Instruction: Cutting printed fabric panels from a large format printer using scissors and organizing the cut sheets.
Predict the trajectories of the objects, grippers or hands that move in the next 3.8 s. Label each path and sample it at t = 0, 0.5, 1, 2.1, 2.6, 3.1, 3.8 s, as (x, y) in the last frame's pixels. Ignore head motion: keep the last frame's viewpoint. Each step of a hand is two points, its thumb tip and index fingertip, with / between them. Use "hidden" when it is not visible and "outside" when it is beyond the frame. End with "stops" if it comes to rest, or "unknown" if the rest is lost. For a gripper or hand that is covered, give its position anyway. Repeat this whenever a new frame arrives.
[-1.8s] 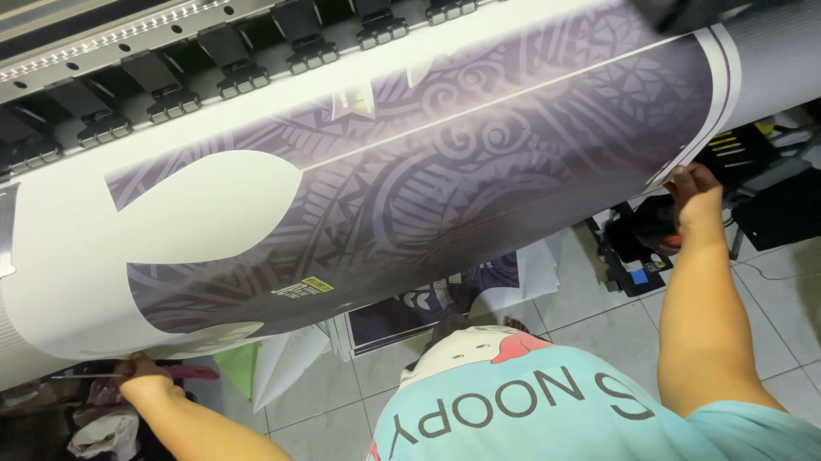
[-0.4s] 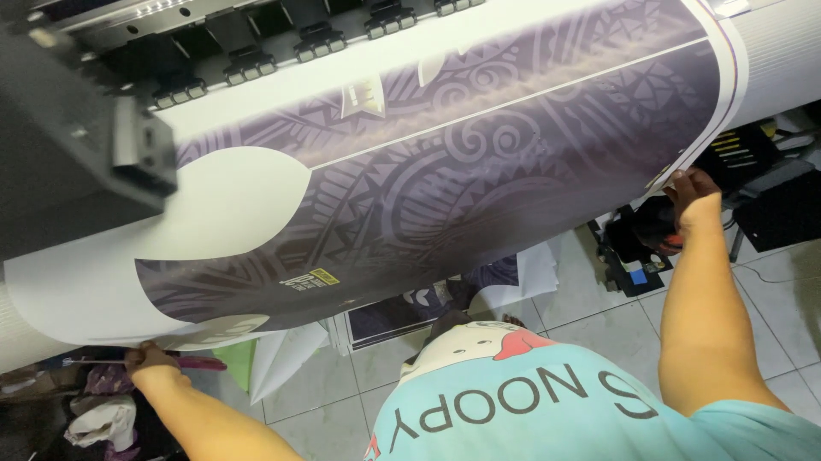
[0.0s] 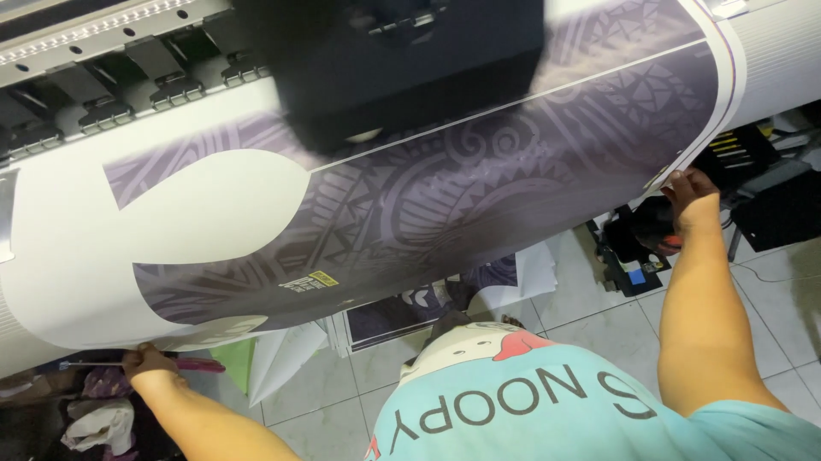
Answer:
pink-handled scissors: (139, 364) (151, 364) (148, 365) (152, 369) (153, 373) (158, 373) (161, 373)
left hand: (139, 340)/(140, 343) (143, 337)/(144, 335) (145, 344)/(150, 351) (151, 347)/(153, 356) stops
right hand: (675, 170)/(678, 173) (674, 171)/(676, 170) (672, 173)/(675, 174) (670, 176)/(673, 181) (671, 179)/(672, 183) stops

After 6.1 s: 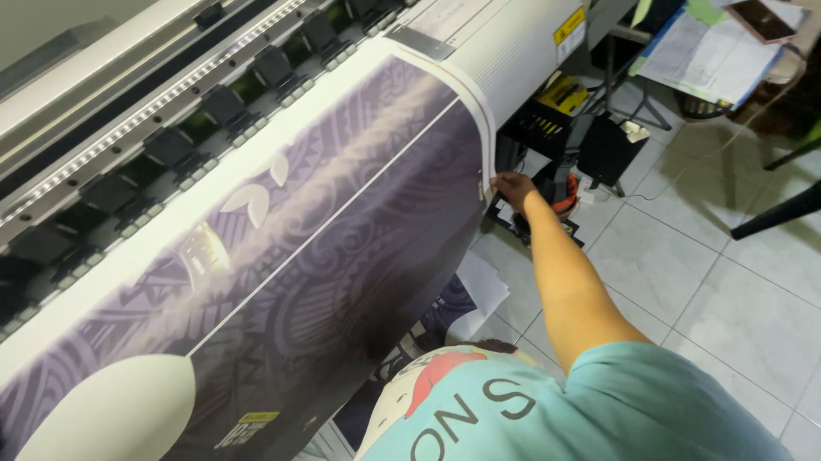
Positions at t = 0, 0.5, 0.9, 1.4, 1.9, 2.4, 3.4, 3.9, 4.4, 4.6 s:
purple patterned printed sheet: (276, 297) (284, 290) (295, 293) (293, 297) (292, 290) (295, 286) (303, 282) (306, 275) (306, 280) (304, 283)
right hand: (491, 177)/(494, 177) (493, 145)/(495, 137) (492, 151)/(497, 147) (494, 151)/(497, 150) (500, 152)/(501, 152) (502, 153)/(506, 154) (510, 150)/(505, 155) unknown

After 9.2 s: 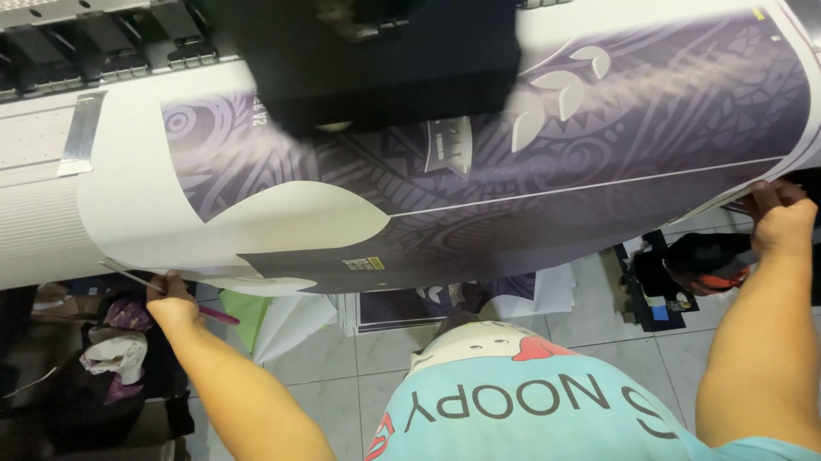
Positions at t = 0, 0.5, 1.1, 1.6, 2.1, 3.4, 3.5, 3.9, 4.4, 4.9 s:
pink-handled scissors: (171, 296) (171, 297) (175, 298) (177, 299) (181, 300) (186, 301) stops
left hand: (169, 269)/(170, 280) (169, 272)/(168, 277) (173, 274)/(175, 282) (173, 276)/(174, 285) (177, 275)/(177, 284) (183, 277)/(185, 287) stops
right hand: (755, 177)/(757, 179) (754, 180)/(757, 182) (752, 182)/(749, 188) (752, 182)/(752, 189) (747, 184)/(748, 189) (747, 189)/(747, 191) (748, 191)/(750, 195) (747, 191)/(745, 195) stops

